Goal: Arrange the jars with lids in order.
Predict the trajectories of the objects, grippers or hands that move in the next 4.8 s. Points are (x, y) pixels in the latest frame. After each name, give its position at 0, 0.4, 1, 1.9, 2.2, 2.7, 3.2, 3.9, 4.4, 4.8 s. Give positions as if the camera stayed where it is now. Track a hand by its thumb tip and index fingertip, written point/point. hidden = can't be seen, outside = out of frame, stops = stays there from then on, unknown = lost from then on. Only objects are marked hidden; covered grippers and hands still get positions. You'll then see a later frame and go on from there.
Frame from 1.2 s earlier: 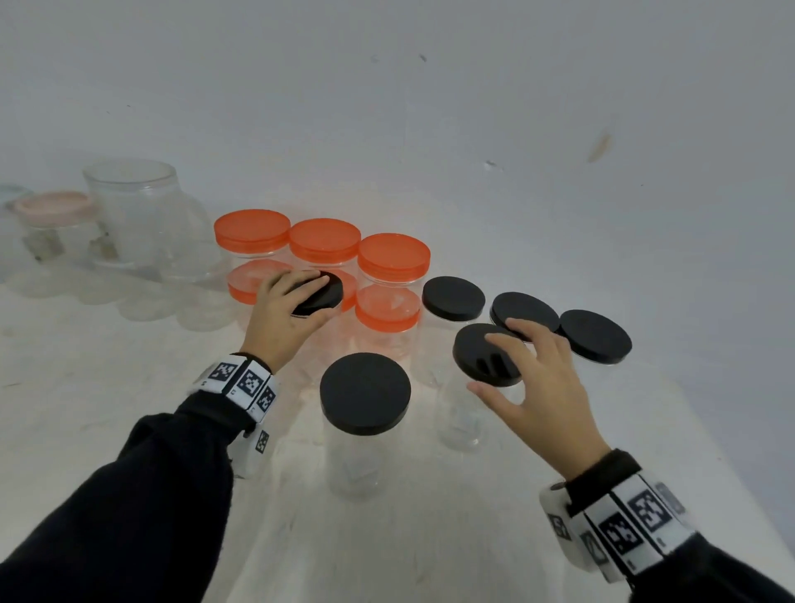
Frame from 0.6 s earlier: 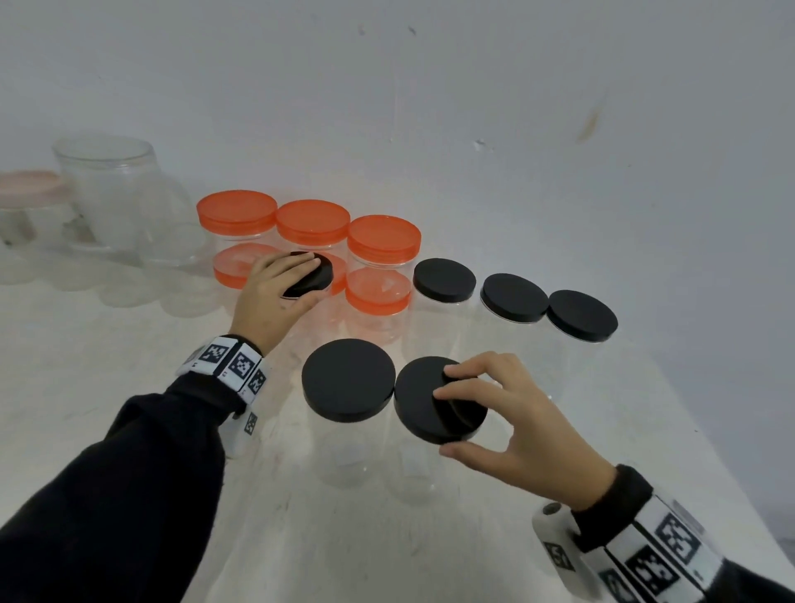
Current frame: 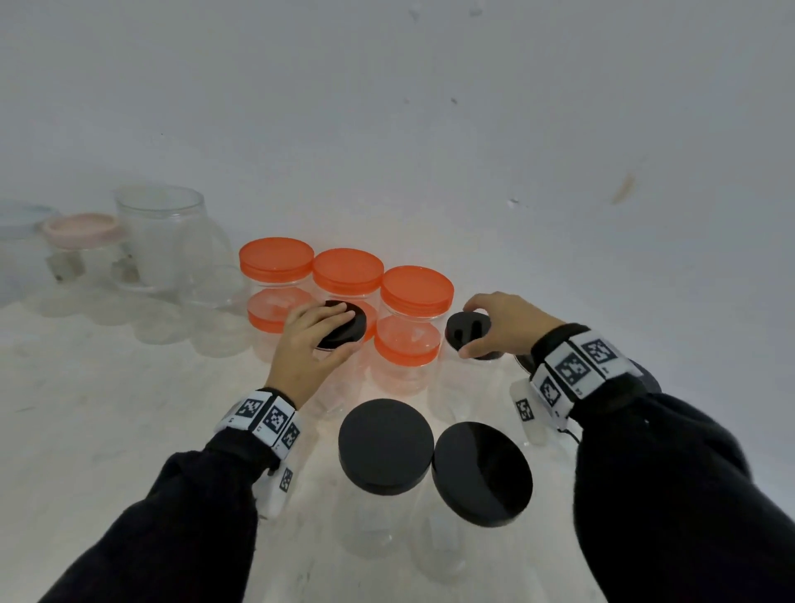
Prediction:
clear jar with black lid: (462, 367) (461, 356) (461, 344) stops
clear jar with black lid: hidden hidden hidden (530, 385) (528, 376) (520, 354) stops
clear jar with black lid: (604, 395) (604, 395) (604, 395) (604, 395) (604, 395) (604, 395) (604, 395) (604, 395) (594, 384) (583, 370)
right hand: (460, 350)/(464, 311) (454, 339)/(465, 314) (462, 321)/(457, 306) (534, 385)/(527, 331) (528, 375)/(526, 322) (515, 342)/(527, 307) (512, 343)/(523, 309) (552, 373)/(577, 320) (584, 374)/(606, 339) (571, 357)/(599, 329)

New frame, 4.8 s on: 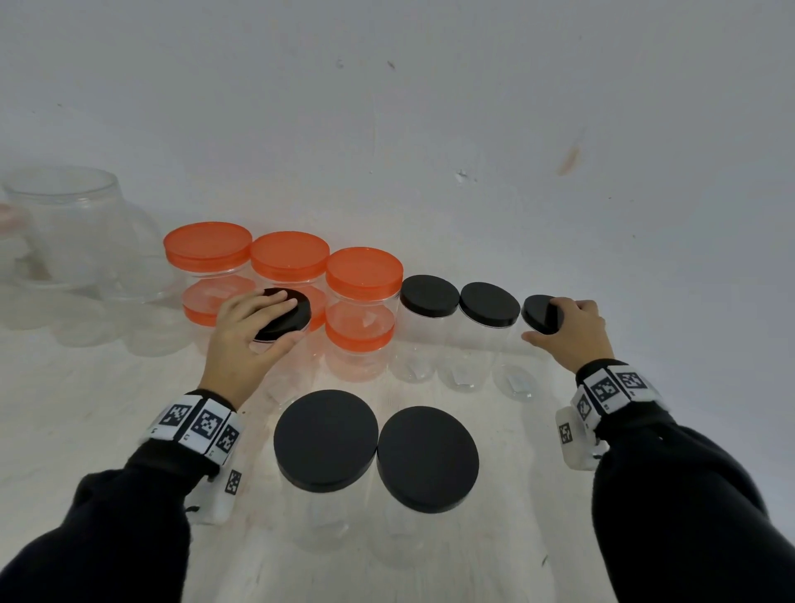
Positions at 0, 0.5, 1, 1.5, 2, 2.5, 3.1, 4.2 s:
clear jar with black lid: (286, 354) (285, 352) (282, 357) (281, 356) (282, 355) (283, 354) (278, 357) (421, 388)
clear jar with black lid: (325, 474) (325, 474) (325, 474) (325, 474) (325, 474) (325, 474) (321, 475) (478, 390)
clear jar with black lid: (419, 490) (419, 490) (411, 496) (527, 403) (541, 394) (545, 393) stops
left hand: (298, 331)/(293, 300) (297, 328)/(292, 299) (294, 333)/(288, 303) (294, 334)/(290, 302) (296, 333)/(291, 303) (300, 332)/(293, 302) (296, 346)/(291, 304) (433, 399)/(444, 337)
right hand: (525, 335)/(552, 305) (517, 322)/(548, 287) (408, 532)/(392, 416) (525, 400)/(542, 357) (544, 392)/(558, 353) (546, 400)/(563, 362) (295, 504)/(293, 407) (488, 405)/(486, 355)

